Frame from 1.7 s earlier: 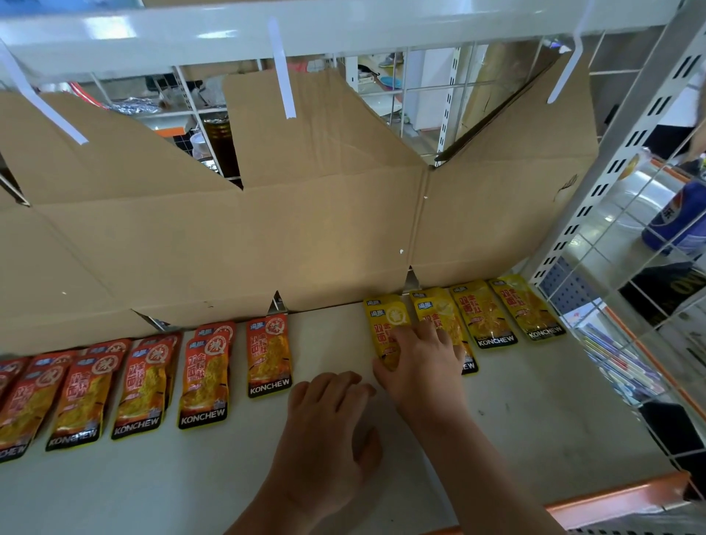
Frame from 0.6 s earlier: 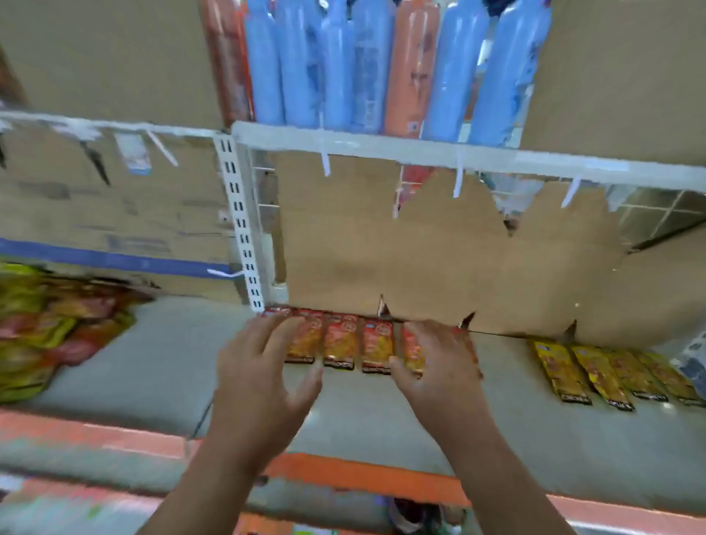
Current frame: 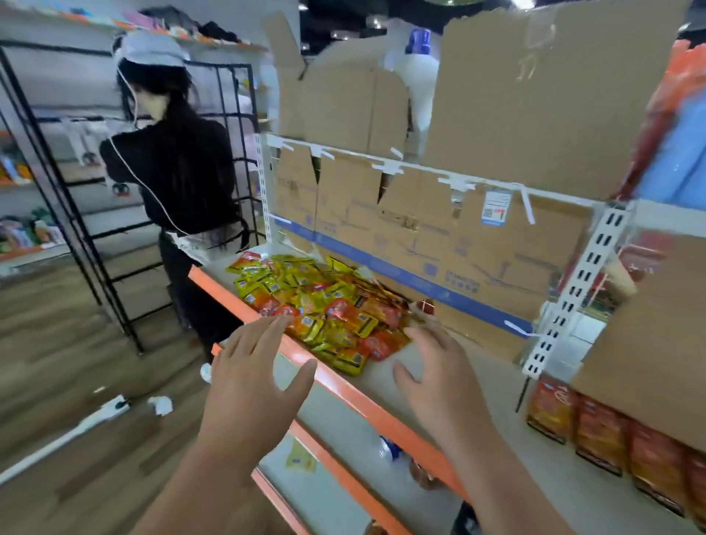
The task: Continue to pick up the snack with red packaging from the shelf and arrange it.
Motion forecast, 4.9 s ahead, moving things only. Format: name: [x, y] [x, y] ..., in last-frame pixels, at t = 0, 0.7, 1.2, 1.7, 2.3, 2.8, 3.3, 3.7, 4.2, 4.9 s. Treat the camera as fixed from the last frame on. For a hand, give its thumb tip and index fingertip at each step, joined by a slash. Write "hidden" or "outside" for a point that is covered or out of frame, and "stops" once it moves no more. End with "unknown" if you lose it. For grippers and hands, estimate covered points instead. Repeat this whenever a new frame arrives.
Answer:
yellow snack packet: hidden hidden [293, 273] [293, 266] [299, 252] [297, 274] [292, 280] [285, 278] [317, 242] [511, 455]
yellow snack packet: hidden hidden hidden hidden [265, 263] [270, 276] [263, 279] [257, 275] [270, 255] [415, 352]
left hand: [309, 360]/[292, 318] [274, 284]/[269, 266] [274, 279]/[277, 274] [265, 280]/[275, 279] [260, 263]/[267, 255] [266, 281]/[271, 275] [252, 286]/[258, 279] [247, 283]/[253, 276] [264, 265]/[269, 254] [402, 375]/[413, 346]
right hand: [397, 365]/[405, 332] [313, 276]/[320, 265] [287, 276]/[301, 260] [290, 272]/[295, 271] [316, 251]/[310, 248] [296, 282]/[299, 276] [295, 288]/[299, 280] [282, 288]/[293, 279] [304, 252]/[312, 255] [477, 472]/[499, 478]

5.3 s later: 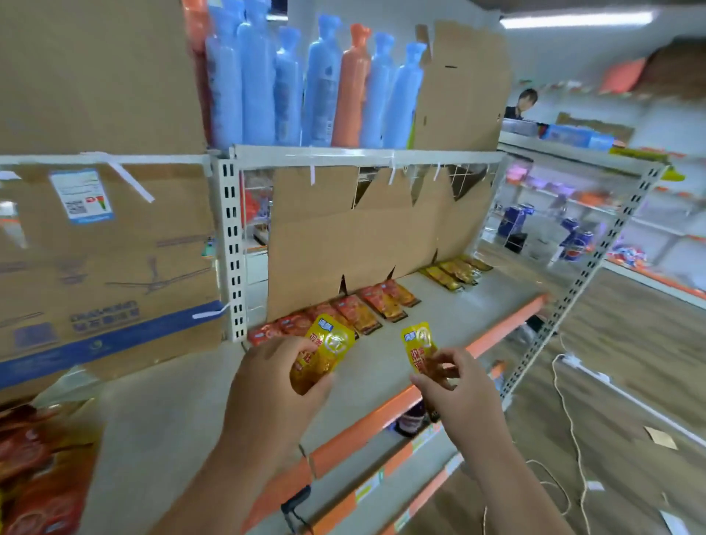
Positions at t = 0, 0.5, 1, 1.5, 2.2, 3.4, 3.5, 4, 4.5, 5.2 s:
yellow snack packet: [421, 351] [493, 302] [561, 293] [525, 271] [486, 258] [467, 264] [466, 264] [471, 263] stops
yellow snack packet: [321, 352] [428, 277] [523, 272] [513, 256] [480, 253] [479, 255] [479, 255] [481, 254] [498, 253] [506, 255]
left hand: [330, 381]/[315, 350] [431, 306]/[420, 292] [510, 301]/[501, 286] [497, 283]/[483, 275] [473, 279]/[460, 271] [463, 283]/[449, 279] [464, 283]/[450, 279] [465, 281]/[451, 277] [486, 282]/[471, 273] [503, 297]/[489, 281]
right hand: [411, 379]/[427, 364] [481, 320]/[492, 306] [550, 308]/[564, 298] [521, 283]/[529, 273] [483, 266]/[492, 263] [468, 271]/[471, 267] [468, 271]/[471, 267] [471, 266]/[475, 265] [484, 277]/[483, 283] [493, 282]/[491, 266]

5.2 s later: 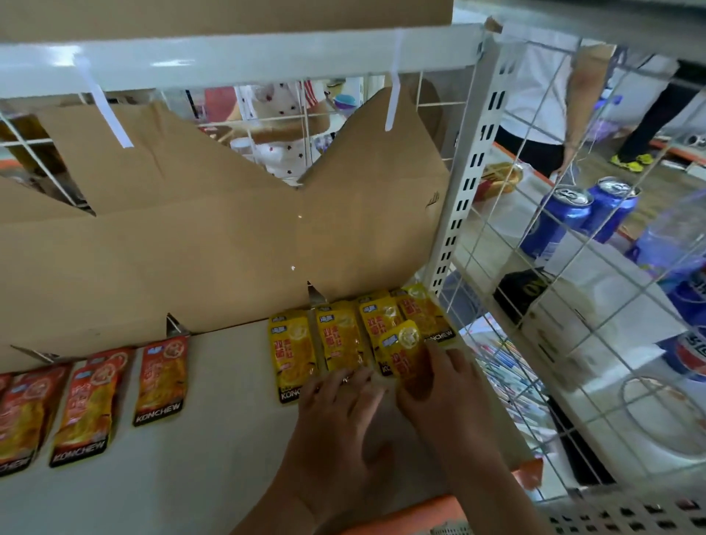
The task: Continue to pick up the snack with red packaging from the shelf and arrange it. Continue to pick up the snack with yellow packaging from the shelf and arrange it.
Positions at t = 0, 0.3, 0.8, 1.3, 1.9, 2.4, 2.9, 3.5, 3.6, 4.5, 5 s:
yellow snack packet: [406, 355] [426, 318] [421, 312] [421, 313] [433, 321] stops
left hand: [390, 444]/[384, 386] [385, 447]/[378, 393] [384, 445]/[377, 395] [382, 437]/[374, 393] [113, 495]/[67, 432] unknown
right hand: [398, 389]/[426, 341] [420, 338]/[440, 323] [413, 334]/[431, 328] [411, 333]/[430, 318] [169, 440]/[210, 361] outside unknown

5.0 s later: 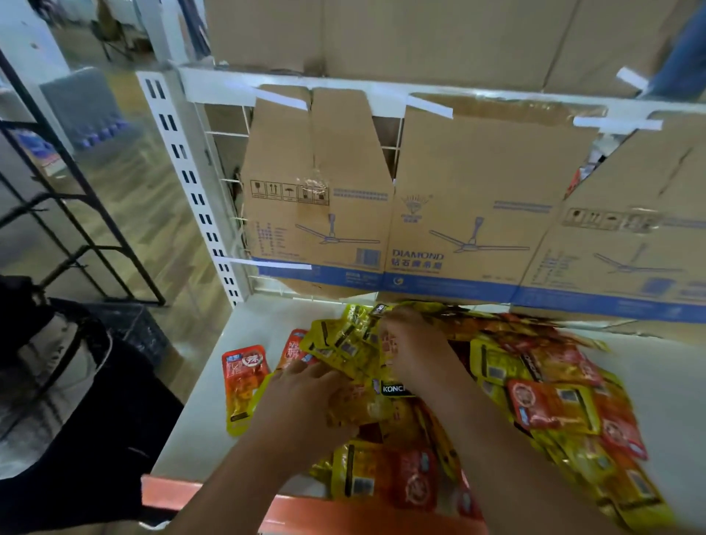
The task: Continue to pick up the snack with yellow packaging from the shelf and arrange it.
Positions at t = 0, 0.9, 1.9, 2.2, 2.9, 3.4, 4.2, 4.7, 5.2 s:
yellow snack packet: [357, 405] [348, 374] outside outside outside outside outside outside outside
yellow snack packet: [390, 359] [384, 339] outside outside outside outside outside outside outside
left hand: [358, 429]/[350, 385] [349, 408]/[334, 377] outside outside outside outside outside outside outside
right hand: [396, 351]/[378, 337] [375, 350]/[375, 331] outside outside outside outside outside outside outside

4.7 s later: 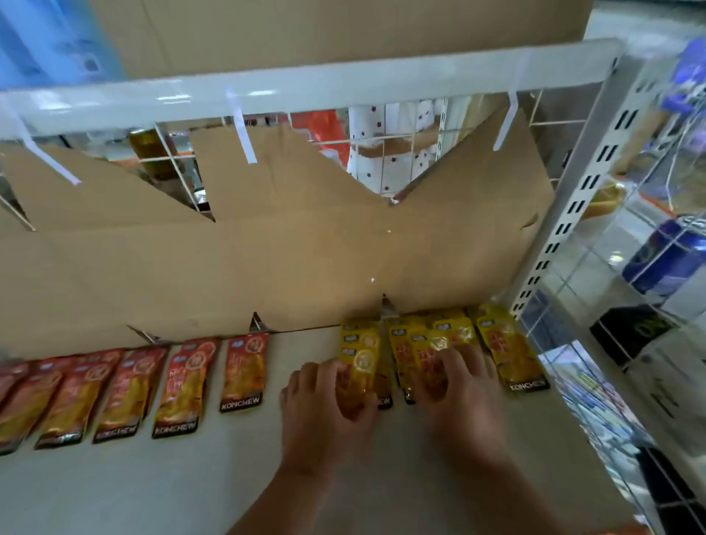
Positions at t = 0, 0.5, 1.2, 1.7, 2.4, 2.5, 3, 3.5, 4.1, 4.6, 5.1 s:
yellow snack packet: [356, 373] [358, 377] [367, 373] [366, 374] [367, 382] stops
yellow snack packet: [431, 360] [427, 361] [431, 360] [431, 360] [432, 360] [431, 360] [417, 363] [417, 363] [416, 365] [416, 365] [425, 366]
left hand: [374, 398]/[348, 374] [376, 400]/[344, 379] [390, 377]/[348, 369] [383, 370]/[349, 368] [373, 372]/[343, 358] [356, 370]/[331, 357] [352, 371]/[334, 359] [354, 372]/[336, 361] [354, 373]/[336, 361] [354, 374]/[336, 362] [355, 377]/[342, 356]
right hand: [416, 375]/[437, 372] [415, 375]/[433, 367] [418, 379]/[438, 371] [416, 379]/[436, 372] [416, 379]/[436, 370] [417, 380]/[437, 372] [399, 375]/[417, 368] [395, 377]/[417, 366] [397, 382]/[416, 370] [401, 377]/[418, 366] [409, 372]/[425, 353]

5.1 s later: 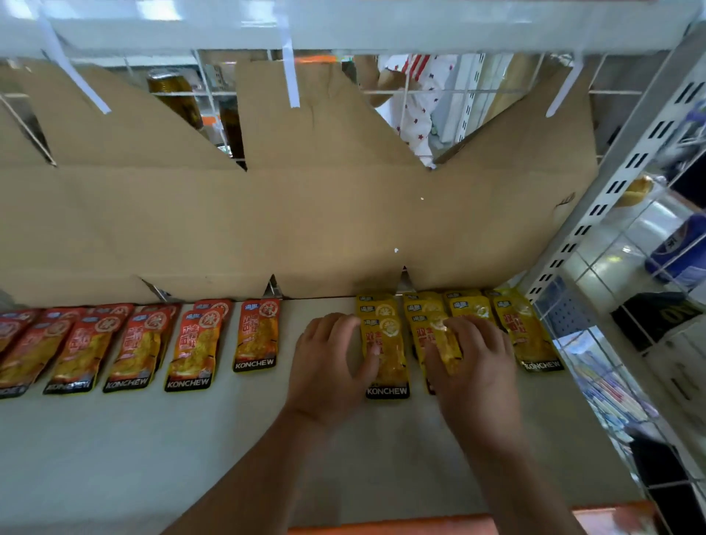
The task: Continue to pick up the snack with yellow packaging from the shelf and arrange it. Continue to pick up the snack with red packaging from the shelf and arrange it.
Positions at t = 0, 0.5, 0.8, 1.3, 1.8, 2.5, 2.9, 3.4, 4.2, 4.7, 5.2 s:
left hand: [374, 345]/[360, 324] [210, 415]/[207, 347] outside unknown
right hand: [431, 342]/[447, 326] [261, 409]/[294, 363] outside outside outside outside outside outside outside outside outside

